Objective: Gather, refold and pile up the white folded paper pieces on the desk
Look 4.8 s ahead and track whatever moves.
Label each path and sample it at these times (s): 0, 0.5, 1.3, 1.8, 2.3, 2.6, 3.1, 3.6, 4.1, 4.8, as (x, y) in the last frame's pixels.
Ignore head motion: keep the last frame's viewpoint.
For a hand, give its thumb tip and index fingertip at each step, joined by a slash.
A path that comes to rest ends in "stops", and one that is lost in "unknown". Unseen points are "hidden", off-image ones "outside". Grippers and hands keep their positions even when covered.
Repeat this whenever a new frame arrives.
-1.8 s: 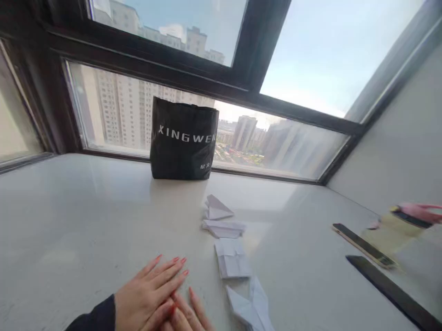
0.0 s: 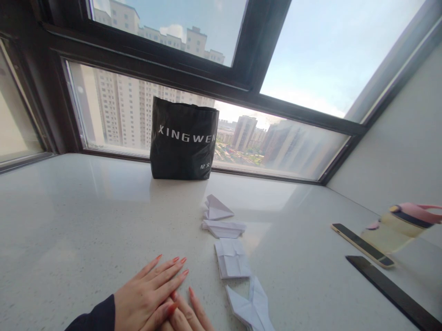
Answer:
large white paper airplane: (219, 209) (219, 209) (217, 208) (169, 225) (158, 228) (158, 228) (105, 246) hidden hidden (134, 264)
narrow white folded paper: (224, 229) (224, 229) (224, 229) (224, 229) (196, 233) (159, 238) (159, 238) hidden hidden hidden
square white origami: (232, 259) (232, 259) (232, 259) (232, 259) (232, 259) (232, 259) (179, 255) (167, 275) stops
white origami boat: (251, 306) (251, 306) (251, 306) (251, 306) (251, 306) (251, 306) (251, 306) (242, 299) (186, 239) (185, 247)
left hand: (178, 313)/(193, 279) (177, 313)/(192, 278) (176, 306)/(191, 277) (175, 305)/(190, 277) (175, 301)/(188, 278) (165, 286)/(181, 276) (149, 250)/(155, 229) (143, 242)/(155, 228) (150, 261)/(165, 239) (162, 219)/(158, 201)
right hand: (143, 329)/(153, 320) (143, 330)/(154, 321) (232, 215)/(233, 207) (200, 215)/(196, 208) (214, 235)/(213, 225) (215, 233)/(214, 215) (195, 256)/(189, 225) (263, 330)/(234, 269) (196, 238)/(196, 221) (184, 266)/(183, 236)

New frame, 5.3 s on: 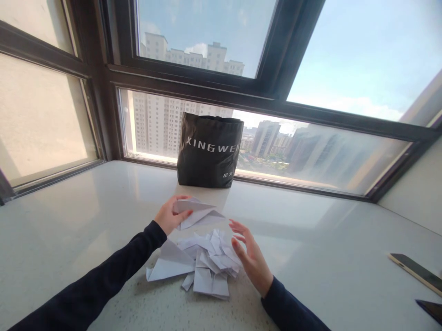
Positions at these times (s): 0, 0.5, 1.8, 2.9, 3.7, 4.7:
large white paper airplane: (169, 264) (169, 264) (195, 249) (182, 236) (171, 244) (171, 244)
square white origami: (211, 279) (211, 279) (211, 279) (211, 279) (206, 269) (171, 317)
white origami boat: (220, 253) (220, 253) (220, 253) (220, 253) (243, 249) (236, 251)
left hand: (192, 212)/(189, 201) (185, 219)/(185, 205) (196, 263)/(195, 245) (183, 230)/(182, 226) (208, 250)/(208, 261) unknown
right hand: (233, 241)/(230, 224) (241, 231)/(239, 245) (230, 243)/(231, 229) (233, 239)/(235, 224) (244, 233)/(238, 229) (235, 270)/(235, 230)

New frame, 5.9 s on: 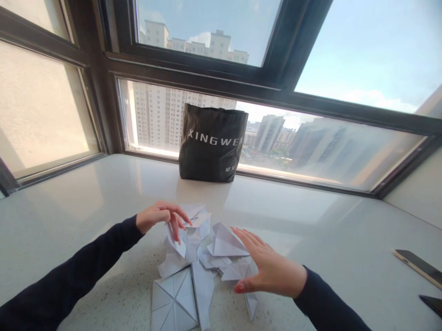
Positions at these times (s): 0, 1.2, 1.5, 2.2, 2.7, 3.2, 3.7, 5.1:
left hand: (176, 224)/(191, 229) (192, 221)/(191, 206) (195, 225)/(196, 220) (176, 305)/(209, 259) (189, 240)/(202, 225) (182, 230)/(190, 214) (193, 239)/(199, 231) (196, 218)/(199, 210)
right hand: (236, 289)/(231, 230) (231, 268)/(224, 235) (246, 327)/(232, 275) (222, 274)/(219, 233) (243, 248)/(233, 246) (240, 327)/(223, 260) (232, 317)/(207, 270) (251, 237)/(238, 212)

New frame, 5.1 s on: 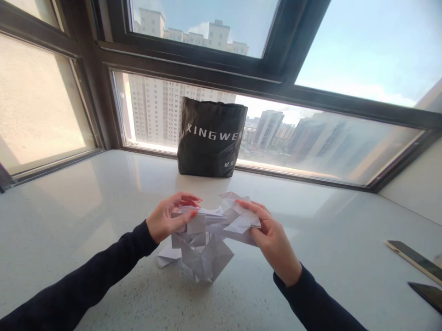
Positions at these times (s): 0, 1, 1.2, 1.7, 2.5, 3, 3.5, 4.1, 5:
small square folded paper: (197, 223) (204, 212) (205, 210) (196, 221) (197, 213) (193, 210) (188, 207) (187, 261) (187, 235)
left hand: (195, 211)/(198, 204) (204, 235)/(205, 209) (189, 228)/(196, 226) (188, 321)/(200, 253) (196, 220)/(192, 205) (215, 226)/(208, 212) (202, 206)/(196, 199) (199, 233)/(196, 214) (175, 222)/(186, 215)
right hand: (249, 229)/(237, 205) (233, 229)/(234, 204) (237, 225)/(240, 203) (236, 317)/(222, 256) (240, 255)/(241, 222) (235, 232)/(230, 219) (226, 274)/(221, 221) (231, 281)/(230, 226) (228, 249)/(223, 216)

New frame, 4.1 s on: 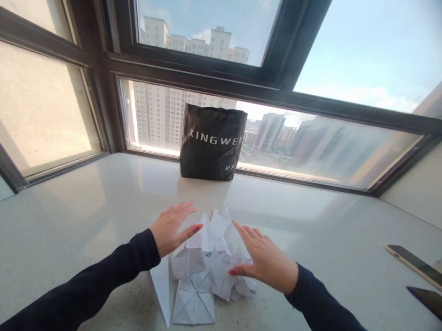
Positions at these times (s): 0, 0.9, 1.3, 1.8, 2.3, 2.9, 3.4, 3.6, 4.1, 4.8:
large white paper airplane: (161, 287) (161, 287) (161, 287) (161, 287) (161, 287) (161, 287) (161, 287) (161, 287) (180, 232) (200, 234)
small white paper airplane: hidden hidden hidden hidden (215, 225) (214, 216) (206, 222) (189, 203) (179, 192) (191, 221)
small square folded paper: (189, 260) (189, 235) (196, 238) (197, 238) (192, 233) (179, 229) stops
left hand: (201, 234)/(198, 216) (178, 223)/(188, 217) (200, 244)/(204, 229) (200, 248)/(203, 230) (189, 224)/(192, 216) (193, 222)/(191, 206) (198, 222)/(195, 228) (189, 207)/(188, 204) (181, 202)/(178, 199) (207, 253)/(211, 227)
right hand: (230, 280)/(230, 228) (228, 250)/(223, 218) (223, 244)/(220, 225) (220, 248)/(216, 230) (231, 231)/(223, 225) (231, 221)/(229, 206) (230, 216)/(227, 202) (210, 243)/(205, 238) (195, 246)/(195, 253) (208, 239)/(204, 235)

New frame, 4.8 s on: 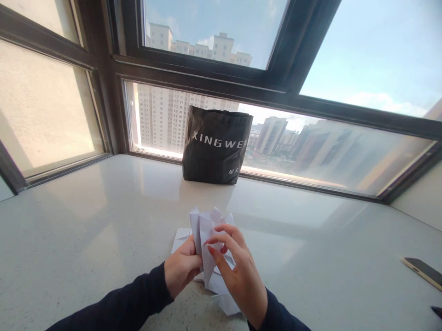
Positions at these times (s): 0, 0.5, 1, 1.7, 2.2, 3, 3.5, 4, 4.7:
large white paper airplane: (206, 244) (212, 246) (214, 246) (204, 231) (177, 203) (185, 215) (182, 213) (198, 222) (201, 234)
small white paper airplane: (195, 228) (200, 230) (206, 237) (200, 229) (175, 202) (183, 214) (179, 212) (195, 221) (198, 234)
pointed white folded paper: (222, 227) (222, 227) (222, 227) (222, 227) (222, 227) (223, 230) (210, 233) (218, 222) (213, 239)
left hand: (213, 266)/(217, 235) (207, 275)/(221, 245) (202, 289)/(226, 248) (211, 243)/(213, 236) (185, 216)/(182, 216) (191, 219)/(194, 222) (187, 219)/(191, 220) (204, 232)/(204, 237) (209, 240)/(213, 251)
right hand: (213, 249)/(209, 244) (215, 240)/(226, 215) (221, 234)/(227, 216) (229, 228)/(234, 211) (225, 249)/(218, 241) (219, 240)/(215, 233) (213, 228)/(207, 232) (226, 247)/(216, 226) (218, 246)/(227, 220)

